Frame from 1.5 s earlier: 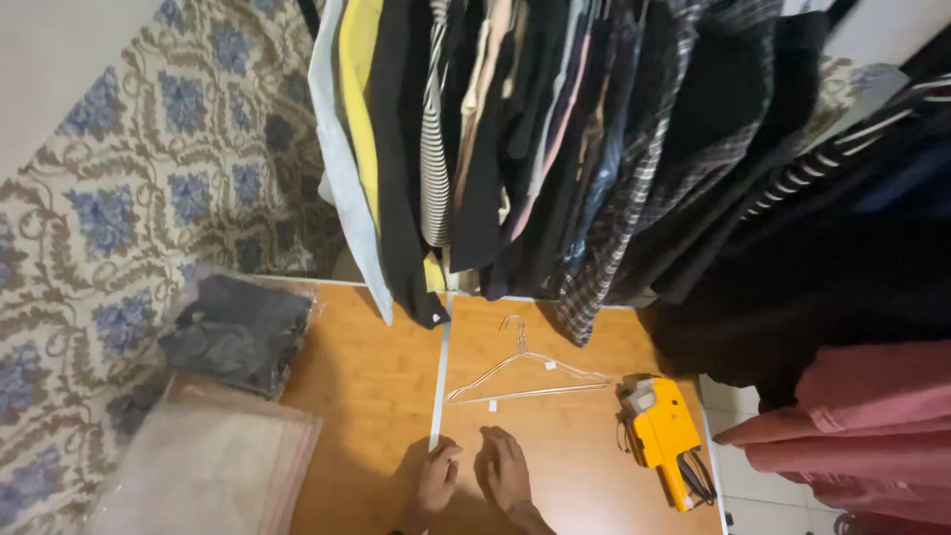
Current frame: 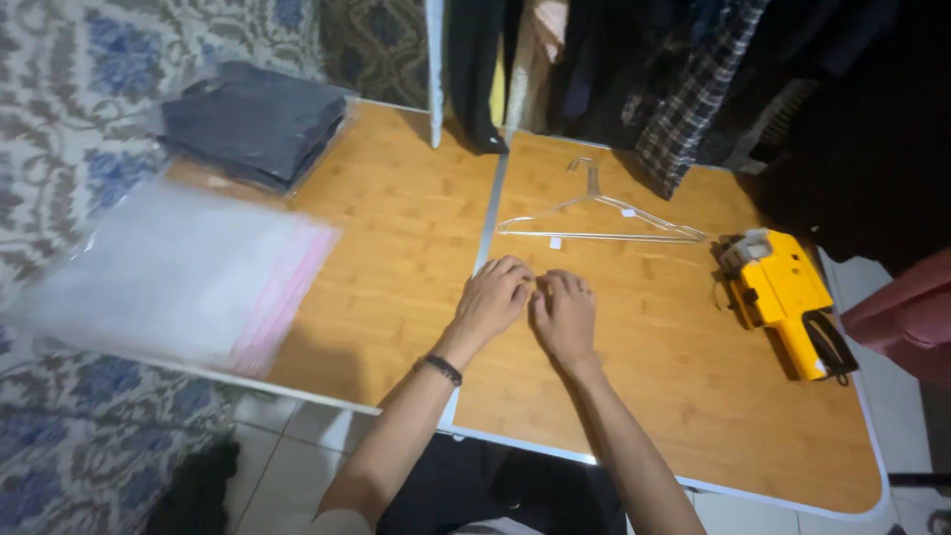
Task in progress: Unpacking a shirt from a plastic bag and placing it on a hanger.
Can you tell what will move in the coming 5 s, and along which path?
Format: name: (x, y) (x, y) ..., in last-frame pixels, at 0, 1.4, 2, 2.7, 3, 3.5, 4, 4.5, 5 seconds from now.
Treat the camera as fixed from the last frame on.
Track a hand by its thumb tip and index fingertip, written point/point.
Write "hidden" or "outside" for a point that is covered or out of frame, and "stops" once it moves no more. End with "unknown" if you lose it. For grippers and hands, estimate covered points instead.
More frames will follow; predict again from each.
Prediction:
folded navy polo shirt: (256, 122) (256, 122) (271, 123) (307, 144) (297, 151) (312, 166) (422, 196) (588, 269) (600, 323)
clear plastic zip bag: (253, 119) (253, 119) (268, 121) (306, 143) (297, 151) (313, 167) (421, 196) (587, 268) (600, 323)
left hand: (525, 287)/(526, 282) (452, 204)/(451, 192) (310, 172)/(296, 134) (324, 190)/(322, 163) (300, 198)/(304, 171) (319, 218)/(317, 185) (423, 273)/(420, 230) (569, 346)/(581, 303) (546, 399)/(575, 359)
right hand: (538, 294)/(542, 281) (528, 294)/(536, 278) (527, 294)/(534, 280) (370, 203)/(347, 149) (346, 192)/(336, 154) (371, 197)/(346, 167) (480, 240)/(462, 213) (628, 326)/(620, 302) (613, 409)/(610, 362)

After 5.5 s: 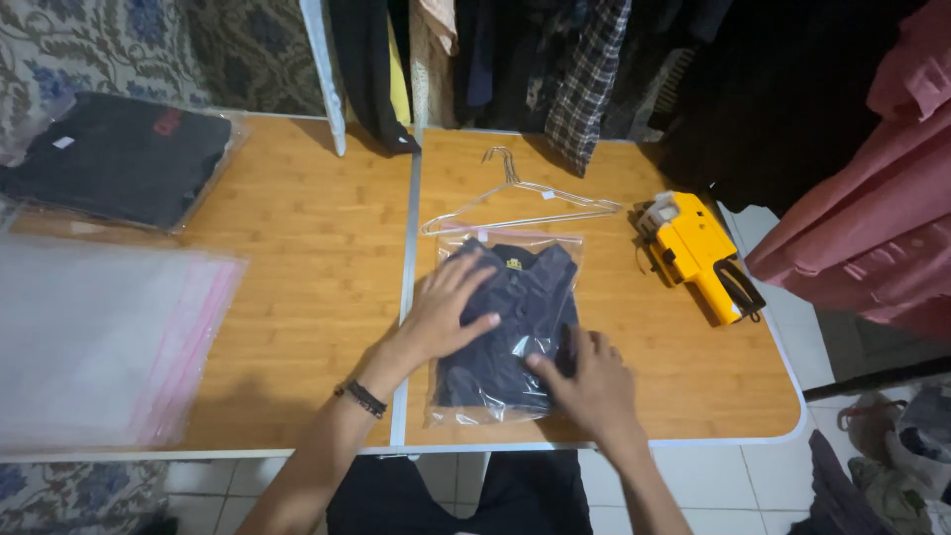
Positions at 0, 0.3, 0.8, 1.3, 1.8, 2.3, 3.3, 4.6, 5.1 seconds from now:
folded navy polo shirt: (505, 327) (506, 320) (515, 327) (542, 315) (538, 301) stops
clear plastic zip bag: (505, 327) (504, 319) (512, 325) (542, 314) (543, 312) (534, 301) (526, 296) (532, 299) (532, 303)
left hand: (494, 311)/(486, 263) (492, 325)/(490, 286) (425, 277)/(418, 254) (433, 277)/(426, 248) (439, 268)/(431, 252) (430, 265)/(437, 256) (430, 269)/(438, 261) (445, 268)/(456, 273) (441, 262)/(449, 275)
right hand: (531, 361)/(576, 328) (547, 352)/(573, 305) (579, 336)/(574, 303) (583, 298)/(582, 273) (431, 327)/(450, 308) (430, 281)/(438, 282) (435, 282)/(434, 289) (448, 267)/(439, 286) (453, 262)/(444, 284)

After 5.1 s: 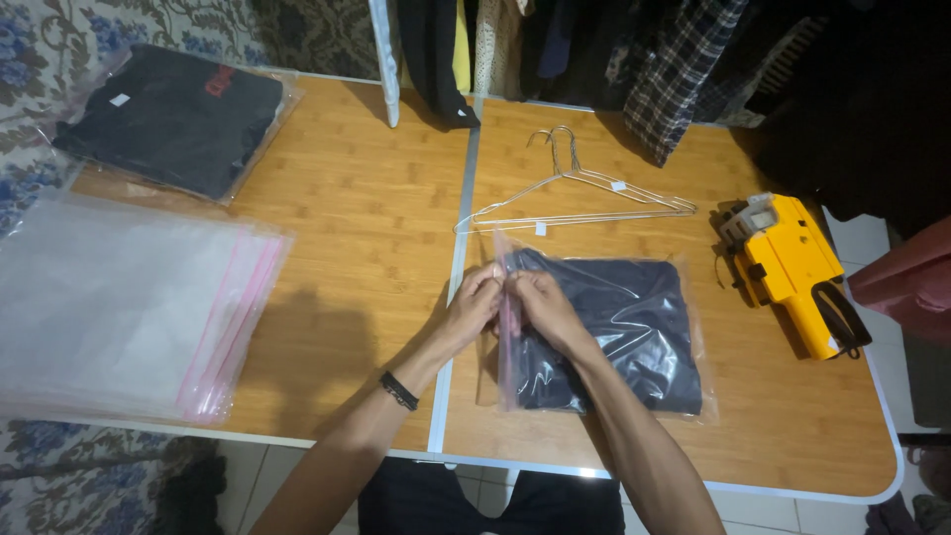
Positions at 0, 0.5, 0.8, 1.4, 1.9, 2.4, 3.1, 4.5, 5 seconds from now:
left hand: (500, 274)/(508, 288) (502, 276)/(512, 290) (502, 282)/(505, 295) (505, 282)/(509, 302) (507, 280)/(518, 298) (491, 272)/(487, 283) (481, 271)/(469, 272) (502, 301)/(500, 288) (513, 313)/(516, 291)
right hand: (515, 277)/(501, 300) (511, 286)/(502, 302) (505, 284)/(499, 308) (502, 295)/(503, 315) (511, 288)/(510, 307) (531, 285)/(531, 296) (597, 263)/(604, 279) (545, 272)/(545, 290) (635, 248)/(640, 252)

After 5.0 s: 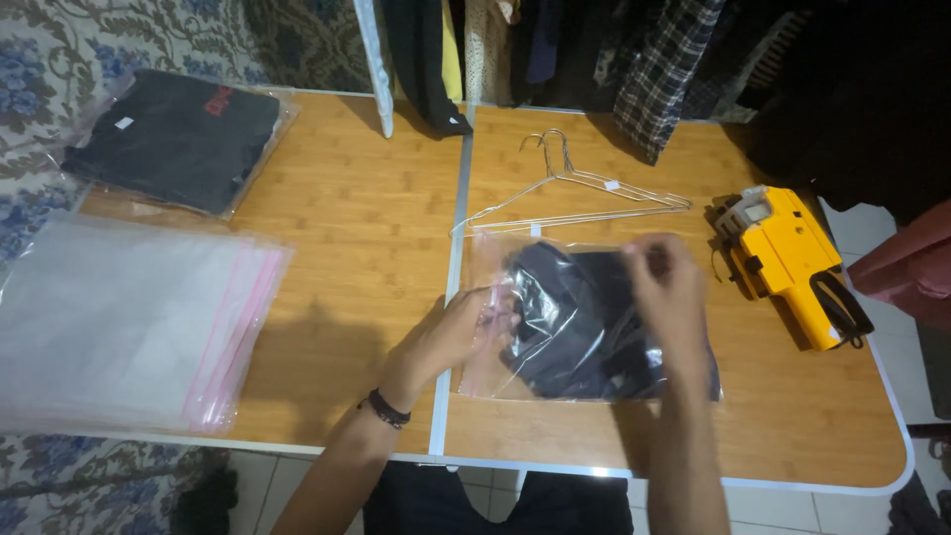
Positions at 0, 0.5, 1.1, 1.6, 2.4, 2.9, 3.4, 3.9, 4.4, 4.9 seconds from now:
folded navy polo shirt: (603, 321) (595, 325) (563, 313) (525, 306) (455, 312) (452, 316) (506, 347) stops
clear plastic zip bag: (588, 318) (585, 322) (560, 314) (580, 310) (619, 327) (695, 336) (772, 271) (553, 343) (524, 359) (528, 363)
left hand: (511, 317)/(514, 295) (536, 328)/(521, 296) (517, 321)/(479, 278) (479, 300)/(475, 278) (399, 291)/(410, 284) (396, 295)/(407, 287) (456, 331)/(453, 263) (371, 232)/(415, 222) (441, 291)/(437, 249) (414, 274)/(416, 283)
right hand: (628, 248)/(634, 252) (655, 294)/(661, 286) (648, 290)/(656, 262) (676, 288)/(695, 265) (712, 302)/(738, 282) (821, 313)/(858, 286) outside (658, 277)/(684, 253) (559, 322)/(572, 271) (612, 298)/(606, 274)

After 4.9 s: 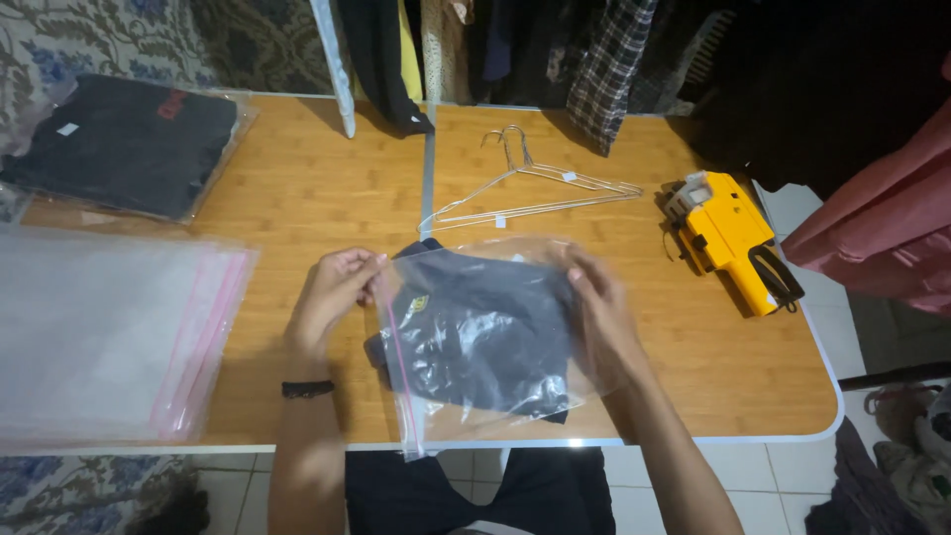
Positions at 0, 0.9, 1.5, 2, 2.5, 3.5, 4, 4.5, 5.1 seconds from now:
clear plastic zip bag: (498, 339) (517, 318) (492, 314) (498, 323) (494, 307) (496, 303) (534, 289) (524, 289) (537, 314)
left hand: (382, 261)/(385, 271) (378, 250)/(395, 248) (410, 232)/(391, 194) (594, 219)/(579, 213) (573, 188)/(565, 193) (536, 196)/(529, 166) (402, 225)/(398, 243) (419, 232)/(421, 237) (444, 253)/(442, 257)
right hand: (572, 270)/(566, 250) (611, 235)/(620, 227) (590, 249)/(605, 206) (602, 247)/(622, 195) (586, 260)/(579, 254) (597, 246)/(595, 249) (639, 235)/(638, 240) (627, 226)/(641, 217) (487, 241)/(491, 218)

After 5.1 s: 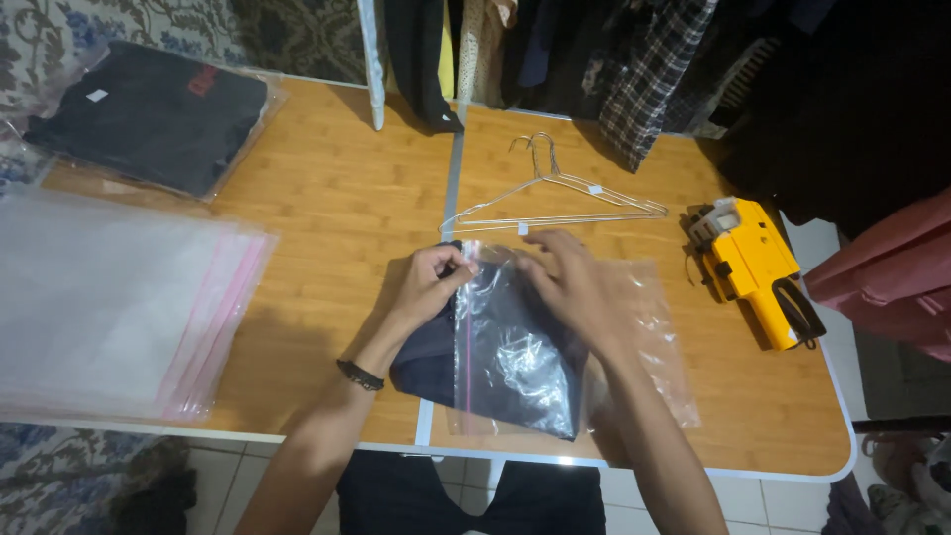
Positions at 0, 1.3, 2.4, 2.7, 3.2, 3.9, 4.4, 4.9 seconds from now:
clear plastic zip bag: (568, 342) (568, 331) (558, 322) (568, 311) (571, 309) (559, 305) (461, 298) (307, 279)
left hand: (475, 268)/(471, 272) (481, 256)/(473, 269) (492, 289)/(479, 302) (497, 284)/(484, 297) (489, 278)/(479, 295) (463, 273)/(463, 281) (331, 273)/(346, 281) (256, 368)/(254, 360)
right hand: (524, 263)/(530, 239) (482, 222)/(486, 228) (523, 190)/(526, 193) (553, 173)/(551, 174) (558, 173)/(556, 174) (579, 168)/(575, 171) (484, 178)/(490, 151) (332, 370)/(344, 368)

